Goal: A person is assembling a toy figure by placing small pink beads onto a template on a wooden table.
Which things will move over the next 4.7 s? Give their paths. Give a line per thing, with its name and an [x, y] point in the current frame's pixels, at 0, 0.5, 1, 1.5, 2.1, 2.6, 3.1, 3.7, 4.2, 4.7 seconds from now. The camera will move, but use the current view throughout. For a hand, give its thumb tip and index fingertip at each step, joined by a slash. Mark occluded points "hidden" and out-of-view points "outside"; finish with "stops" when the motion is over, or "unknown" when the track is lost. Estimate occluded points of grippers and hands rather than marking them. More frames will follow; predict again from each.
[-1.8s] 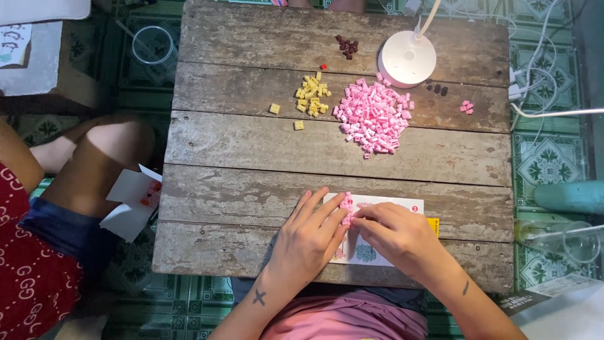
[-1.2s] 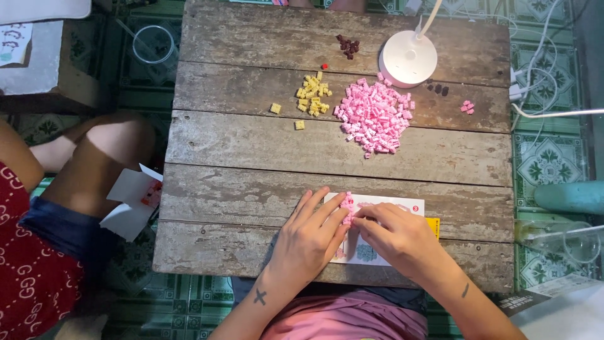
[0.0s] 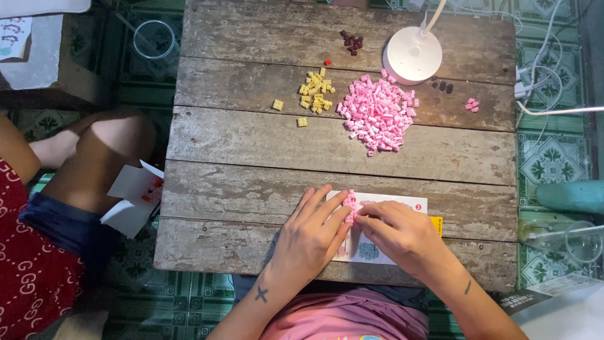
right hand: [363, 222]/[360, 219] [363, 223]/[360, 219] [363, 224]/[358, 218] [365, 221]/[359, 219] [363, 221]/[361, 219] [372, 208]/[368, 195] [368, 142]/[378, 141] [368, 210]/[373, 206] [362, 211]/[364, 204] [360, 211]/[360, 203]

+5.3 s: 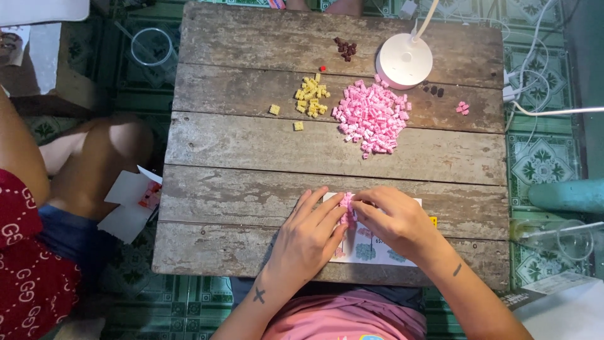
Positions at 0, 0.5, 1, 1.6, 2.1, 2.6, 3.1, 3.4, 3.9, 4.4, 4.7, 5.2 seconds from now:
small pink brick: hidden hidden hidden hidden hidden hidden [331, 132] [337, 145] [352, 138] stops
small pink brick: hidden hidden hidden hidden hidden hidden [374, 125] [361, 137] stops
left hand: [343, 223]/[346, 206] [343, 224]/[346, 206] [344, 224]/[345, 207] [338, 143]/[341, 129] [331, 134]/[337, 129] [334, 133]/[338, 129] [331, 139]/[326, 136] [339, 146]/[339, 143] [358, 148]/[356, 133] stops
right hand: [356, 210]/[355, 205] [356, 212]/[355, 205] [357, 211]/[355, 203] [356, 139]/[362, 133] [360, 134]/[360, 133] [363, 130]/[363, 122] [375, 127]/[371, 123] [373, 140]/[362, 133] [362, 144]/[360, 132] stops

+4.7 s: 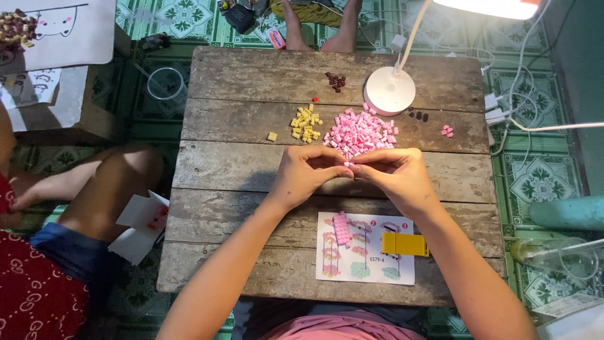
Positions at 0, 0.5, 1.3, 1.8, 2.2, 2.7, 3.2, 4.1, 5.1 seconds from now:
small pink brick: [346, 164] [345, 165] [336, 147] [347, 153] [352, 160] [350, 159] [353, 159] [352, 158] [346, 159]
small pink brick: [351, 164] [349, 164] [339, 148] [350, 154] [354, 161] [353, 160] [355, 160] [354, 159] hidden
left hand: [352, 171]/[347, 158] [351, 173]/[347, 161] [336, 149]/[338, 137] [346, 157]/[346, 145] [347, 161]/[346, 150] stops
right hand: [349, 170]/[351, 158] [349, 170]/[353, 159] [346, 174]/[344, 169] [353, 162]/[352, 161] [355, 163]/[356, 165] [354, 163]/[356, 165] [354, 162]/[356, 164] [352, 162]/[355, 164] [349, 166]/[344, 169]

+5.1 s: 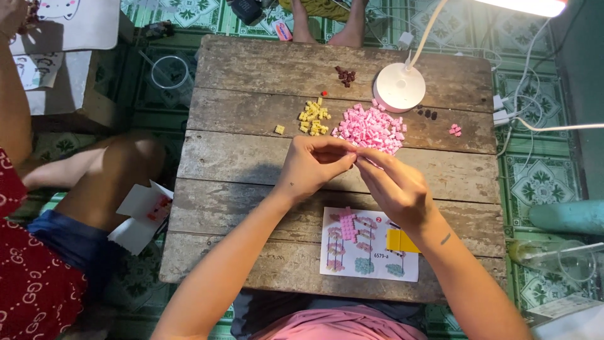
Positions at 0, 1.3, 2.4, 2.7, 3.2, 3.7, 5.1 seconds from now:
small pink brick: [356, 155] [374, 213] [358, 218] [357, 219] [357, 219] [357, 219] hidden
left hand: [356, 160]/[355, 146] [348, 237]/[347, 217] [352, 237]/[348, 224] stops
right hand: [360, 161]/[354, 164] [384, 224]/[379, 216] [365, 237]/[357, 224] stops

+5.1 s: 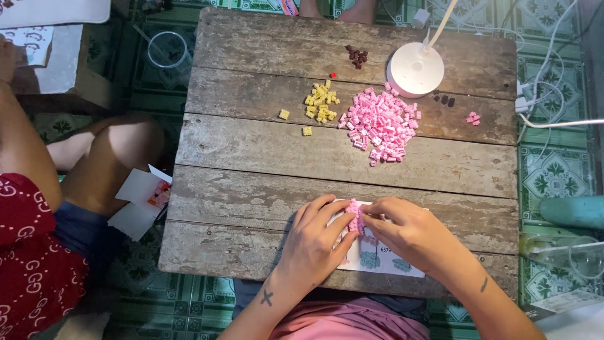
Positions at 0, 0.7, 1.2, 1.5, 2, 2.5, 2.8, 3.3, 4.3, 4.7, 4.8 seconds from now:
pink block assembly: [355, 217] [354, 217] [354, 217] [353, 218] [352, 214] [328, 208] [307, 186] [360, 159] stops
yellow square plate: [307, 130] [307, 130] [307, 130] [307, 130] [307, 130] [306, 133] hidden hidden [372, 159] stops
left hand: [355, 230]/[352, 214] [355, 230]/[352, 215] [352, 229]/[353, 214] [352, 229]/[353, 215] [349, 231]/[351, 212] [329, 216]/[327, 185] [318, 195]/[307, 179] [367, 164]/[369, 149] [361, 157]/[358, 144] stops
right hand: [369, 227]/[361, 216] [371, 226]/[365, 219] [361, 232]/[363, 220] [361, 233]/[361, 215] [358, 225]/[363, 215] [308, 139]/[314, 130] [338, 156]/[337, 146] [376, 169]/[377, 158] [374, 167]/[376, 155] stops

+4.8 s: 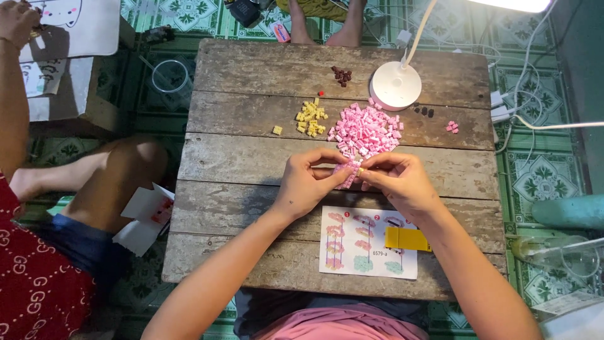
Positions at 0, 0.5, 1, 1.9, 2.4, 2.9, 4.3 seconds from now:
pink block assembly: [348, 173] [347, 173] [347, 172] [347, 173] [331, 176] [333, 174] [323, 177]
yellow square plate: [360, 170] [358, 170] [358, 169] [362, 174] [340, 185] [337, 183] [336, 178]
yellow square plate: [277, 129] [277, 129] [277, 129] [277, 129] [277, 129] [277, 129] [314, 149]
left hand: [351, 171]/[348, 160] [350, 173]/[346, 162] [353, 176]/[347, 165] [353, 179]/[351, 165] [335, 180]/[340, 168] [323, 198]/[336, 173] [312, 154]/[314, 143]
right hand: [361, 176]/[362, 165] [356, 175]/[359, 164] [354, 177]/[358, 164] [356, 178]/[357, 165] [355, 181]/[350, 175] [347, 196]/[342, 182] [349, 179]/[340, 168]

